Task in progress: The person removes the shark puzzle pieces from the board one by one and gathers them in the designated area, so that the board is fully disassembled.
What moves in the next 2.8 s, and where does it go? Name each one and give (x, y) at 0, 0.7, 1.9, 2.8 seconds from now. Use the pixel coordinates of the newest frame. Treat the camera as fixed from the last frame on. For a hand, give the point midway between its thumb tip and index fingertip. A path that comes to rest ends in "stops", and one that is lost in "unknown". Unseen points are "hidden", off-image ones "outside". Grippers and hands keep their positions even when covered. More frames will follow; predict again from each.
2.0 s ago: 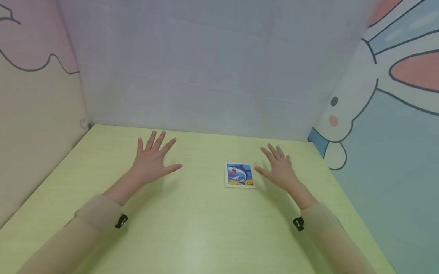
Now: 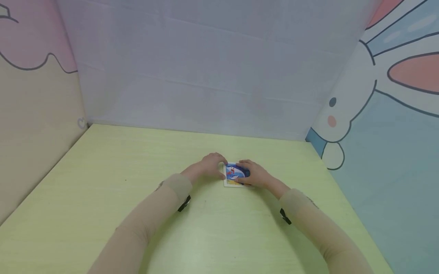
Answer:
left hand: (226, 171) (227, 170) (227, 168) (222, 158)

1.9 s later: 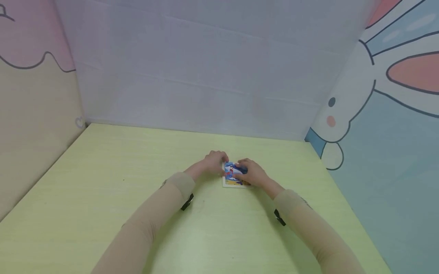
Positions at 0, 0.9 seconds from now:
left hand: (226, 168) (221, 158)

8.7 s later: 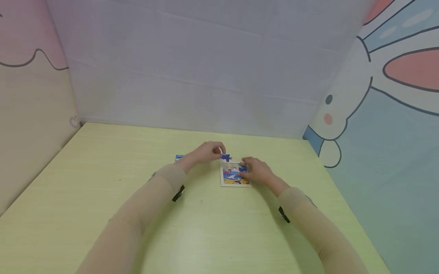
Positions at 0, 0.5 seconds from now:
dark blue edge puzzle piece: (226, 157) (210, 154)
left hand: (222, 155) (206, 152)

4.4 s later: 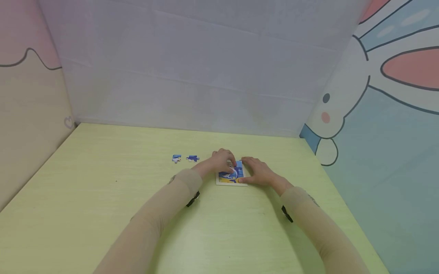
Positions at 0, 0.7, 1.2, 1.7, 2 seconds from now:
light blue corner puzzle piece: (239, 164) (239, 164) (238, 164) (232, 161) (224, 158)
left hand: (234, 169) (235, 163) (235, 162) (229, 158) (221, 154)

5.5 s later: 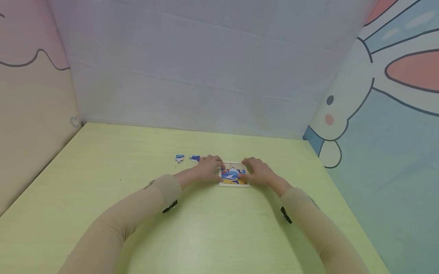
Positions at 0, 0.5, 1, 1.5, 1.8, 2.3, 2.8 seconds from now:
left hand: (224, 175) (224, 175) (224, 174) (224, 174) (223, 172) (224, 170) (219, 167)

